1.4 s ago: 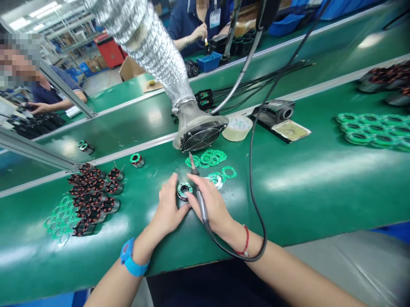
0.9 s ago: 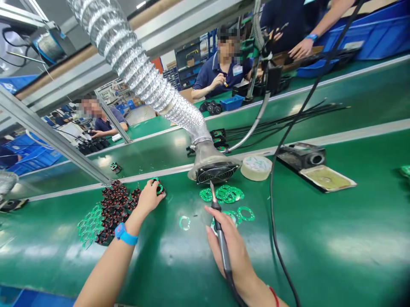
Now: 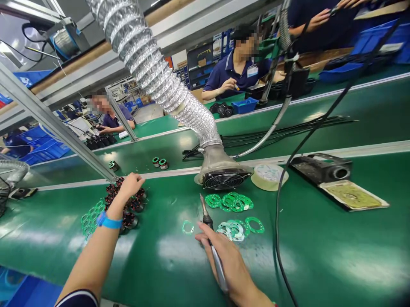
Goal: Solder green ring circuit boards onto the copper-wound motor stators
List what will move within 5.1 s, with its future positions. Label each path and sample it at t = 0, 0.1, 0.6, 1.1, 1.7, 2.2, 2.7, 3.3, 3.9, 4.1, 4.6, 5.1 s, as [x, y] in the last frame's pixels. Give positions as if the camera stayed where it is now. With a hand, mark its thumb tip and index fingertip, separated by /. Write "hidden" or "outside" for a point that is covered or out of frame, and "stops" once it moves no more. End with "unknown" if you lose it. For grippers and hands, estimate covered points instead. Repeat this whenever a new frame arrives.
soldering iron: [213, 247] [205, 248] [208, 242] [204, 235] [243, 266] [254, 263] [256, 265] [236, 263] [225, 248] [215, 247] [219, 244] [209, 243]
copper-wound motor stator: [140, 195] [140, 195] [173, 229] [166, 230] [184, 236] [192, 232] [193, 232] [188, 233] [187, 242] [187, 241] [185, 239] [185, 235]
green ring circuit board: [188, 227] [188, 227] [188, 227] [188, 227] [188, 227] [188, 227] [188, 227] [188, 227] [199, 244] [200, 243] [202, 238] [196, 234]
left hand: [146, 179]/[144, 182] [143, 191]/[141, 191] [177, 230]/[177, 227] [173, 235]/[171, 219] [188, 241]/[194, 226] [194, 241]/[195, 224] [194, 242]/[196, 225] [194, 241]/[193, 223] [197, 255]/[199, 233] [200, 252]/[198, 235] [183, 237]/[196, 237] [192, 242]/[198, 228]
right hand: [206, 238]/[197, 227] [200, 243]/[190, 233] [204, 237]/[195, 224] [196, 237]/[194, 219] [220, 249]/[216, 233] [231, 248]/[227, 245] [233, 251]/[229, 245] [223, 250]/[216, 236] [208, 235]/[212, 220] [199, 245]/[201, 222] [203, 245]/[203, 220] [196, 240]/[197, 219]

